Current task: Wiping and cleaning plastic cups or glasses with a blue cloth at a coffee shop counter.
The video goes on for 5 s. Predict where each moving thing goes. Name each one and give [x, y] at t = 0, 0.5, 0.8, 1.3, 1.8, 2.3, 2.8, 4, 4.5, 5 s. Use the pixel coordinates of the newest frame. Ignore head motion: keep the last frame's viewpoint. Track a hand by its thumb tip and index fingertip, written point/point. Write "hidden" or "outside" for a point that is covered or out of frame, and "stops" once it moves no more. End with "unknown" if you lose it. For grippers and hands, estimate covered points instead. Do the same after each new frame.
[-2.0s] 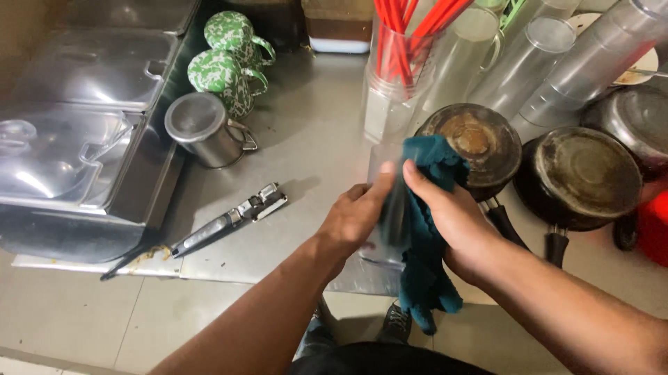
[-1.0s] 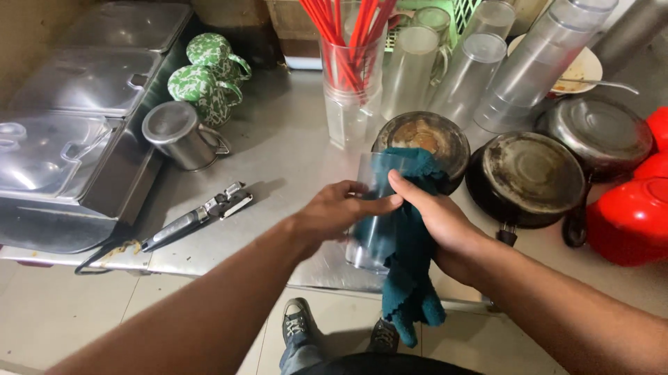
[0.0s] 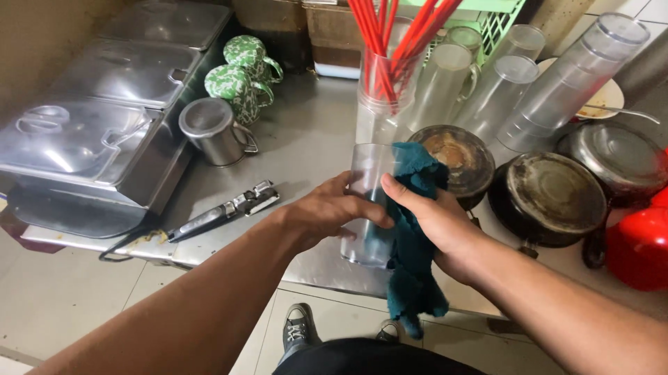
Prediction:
teal cloth: [415, 237] [373, 227] [370, 231] [388, 233] [405, 237] [418, 226] [414, 225] [334, 228] [331, 224] [355, 219]
clear plastic cup: [371, 205] [334, 201] [344, 196] [358, 196] [372, 196] [383, 186] [373, 204] [293, 194] [294, 165] [295, 146]
left hand: [379, 225]/[363, 183] [340, 213]/[330, 174] [348, 206]/[344, 177] [364, 195]/[344, 170] [373, 186]/[356, 180] [391, 226]/[366, 194] [389, 236]/[372, 199] [277, 237]/[280, 186] [281, 181]/[264, 140] [292, 157]/[273, 102]
right hand: [391, 180]/[386, 190] [346, 179]/[352, 189] [346, 171]/[354, 192] [374, 174]/[370, 188] [398, 176]/[390, 188] [410, 164]/[397, 174] [396, 164]/[383, 179] [319, 165]/[317, 184] [343, 138]/[325, 159] [348, 161]/[354, 175]

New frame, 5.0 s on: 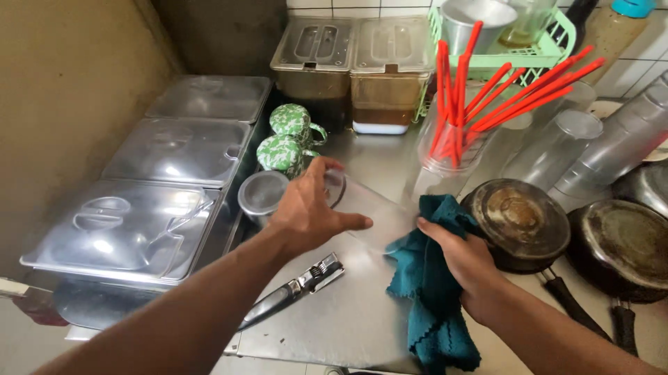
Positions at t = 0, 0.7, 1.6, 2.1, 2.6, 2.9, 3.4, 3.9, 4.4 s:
teal cloth: [433, 281] [451, 286] [607, 291] [638, 277] [619, 275] [599, 251] [549, 242] [487, 274] [467, 313]
clear plastic cup: [365, 210] [349, 188] [344, 184] stops
clear plastic cup: [551, 152] [551, 152] [551, 152] [561, 137] [571, 120] [590, 116] [504, 208] [431, 241] [428, 265]
left hand: [367, 224]/[337, 167] [355, 211]/[344, 141] [527, 189]/[546, 158] [543, 178]/[571, 106] [565, 146]/[586, 91] [571, 147]/[553, 86] [477, 255]/[464, 182] [398, 230]/[403, 244] [387, 310]/[396, 235]
right hand: [420, 221]/[420, 232] [442, 229]/[440, 244] [608, 223]/[585, 236] [644, 225]/[608, 231] [631, 220]/[603, 231] [629, 190]/[595, 203] [575, 168]/[527, 187] [462, 247]/[447, 240] [439, 263]/[433, 261]

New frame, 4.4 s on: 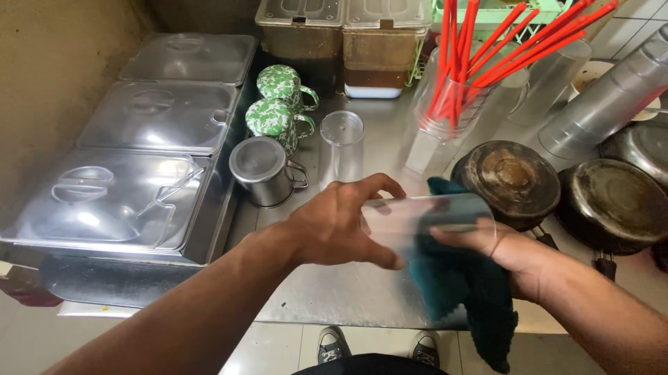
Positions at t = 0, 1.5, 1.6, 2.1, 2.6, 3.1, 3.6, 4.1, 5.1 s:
teal cloth: [464, 271] [516, 219] [520, 228] [513, 228] [503, 227] [474, 244] [443, 261] [475, 247] [520, 257]
clear plastic cup: [428, 227] [427, 200] [427, 209] [470, 217] [459, 224] [427, 211] [401, 200] [432, 225] [482, 230]
left hand: [392, 271]/[396, 199] [427, 170]/[408, 172] [443, 182]/[415, 177] [495, 183]/[433, 180] [481, 199]/[416, 175] [449, 177]/[385, 176] [428, 173]/[371, 163] [454, 199]/[399, 178] [467, 169]/[438, 191]
right hand: [437, 225]/[430, 225] [499, 198]/[480, 210] [522, 167]/[487, 197] [509, 151]/[462, 182] [505, 152]/[461, 165] [468, 168]/[431, 194] [444, 186]/[409, 208] [472, 165]/[437, 190] [517, 169]/[470, 195]

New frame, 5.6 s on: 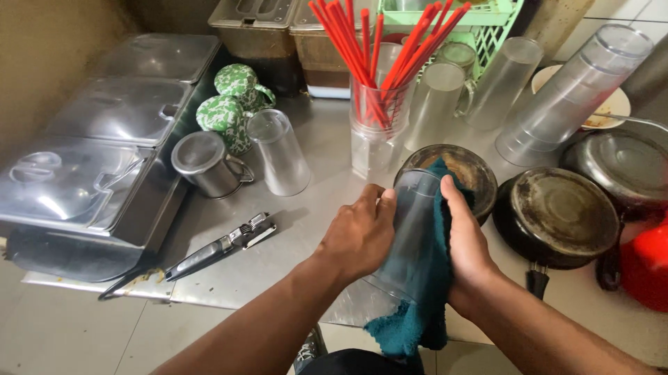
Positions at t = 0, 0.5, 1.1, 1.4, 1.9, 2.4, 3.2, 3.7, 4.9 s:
teal cloth: [430, 266] [412, 264] [397, 254] [383, 260] [388, 259] [402, 264] [454, 275] [472, 269] [493, 268]
clear plastic cup: [407, 234] [383, 232] [354, 223] [345, 221] [352, 216] [378, 207] [439, 218] [461, 215] [454, 247]
left hand: [400, 208]/[391, 204] [393, 208]/[368, 196] [391, 270]/[353, 190] [370, 246]/[345, 182] [365, 223]/[351, 183] [378, 191]/[365, 187] [438, 212]/[399, 209] [446, 198]/[412, 200] [471, 260]/[412, 210]
right hand: [448, 175]/[402, 199] [426, 173]/[392, 192] [410, 164]/[382, 186] [409, 161]/[376, 184] [428, 167]/[386, 181] [418, 162]/[386, 189] [458, 186]/[424, 208] [481, 187]/[442, 201] [469, 211]/[453, 216]

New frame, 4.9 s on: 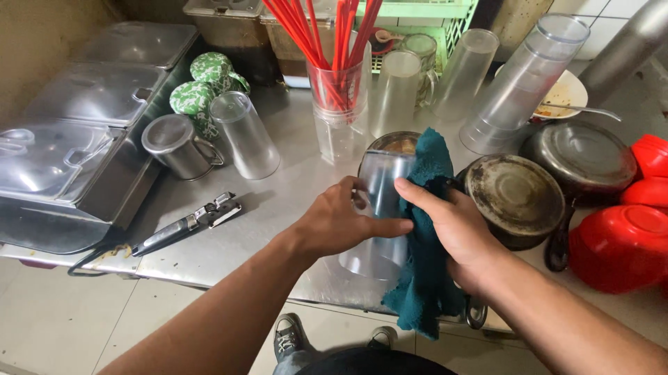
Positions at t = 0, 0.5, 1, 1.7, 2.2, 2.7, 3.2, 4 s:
teal cloth: [428, 240] [429, 238] [450, 227] [454, 205] [466, 182] [448, 189] [424, 194] [325, 225]
clear plastic cup: [380, 214] [309, 165] [296, 144] stops
frosted plastic cup: [396, 92] [396, 92] [396, 92] [397, 75] [366, 88] [417, 95] [396, 145] [278, 198]
left hand: [405, 231]/[365, 189] [328, 193]/[289, 150] [316, 187]/[269, 149] [423, 103]/[415, 50] [383, 116]/[392, 67] [414, 119]/[412, 64] [379, 136]/[341, 130] [256, 239]/[278, 177]
right hand: [404, 184]/[396, 193] [418, 181]/[415, 192] [442, 170]/[436, 178] [436, 143]/[437, 158] [462, 115]/[455, 131] [509, 98]/[455, 131] [490, 102]/[443, 121] [295, 169]/[306, 202]

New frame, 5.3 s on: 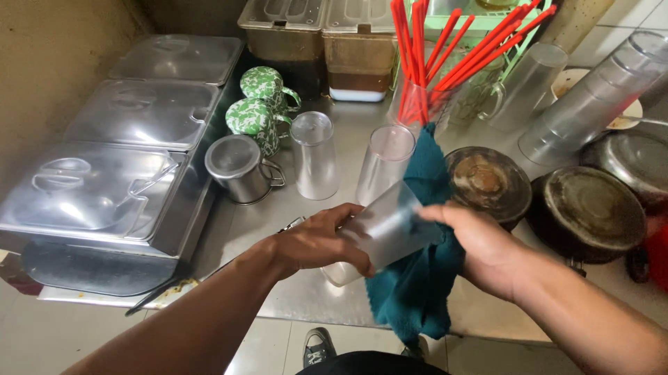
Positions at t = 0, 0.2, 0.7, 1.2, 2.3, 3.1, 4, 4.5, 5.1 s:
teal cloth: [420, 255] [425, 262] [430, 266] [413, 274] [429, 265] [464, 267] [472, 268] [465, 281] [452, 287]
frosted plastic cup: [381, 232] [382, 241] [391, 248] [388, 235] [404, 235] [439, 227] [449, 242] [434, 245] [419, 248]
left hand: [367, 273]/[373, 218] [368, 279]/[376, 225] [376, 284]/[381, 244] [375, 282]/[366, 213] [376, 274]/[386, 216] [417, 271]/[423, 209] [444, 286]/[430, 213] [424, 293]/[404, 225] [393, 295]/[393, 223]
right hand: [425, 211]/[409, 222] [414, 228]/[416, 218] [424, 240]/[425, 227] [418, 244]/[418, 240] [424, 232]/[422, 220] [459, 227]/[448, 218] [471, 241]/[482, 215] [458, 242]/[456, 225] [433, 247]/[442, 233]

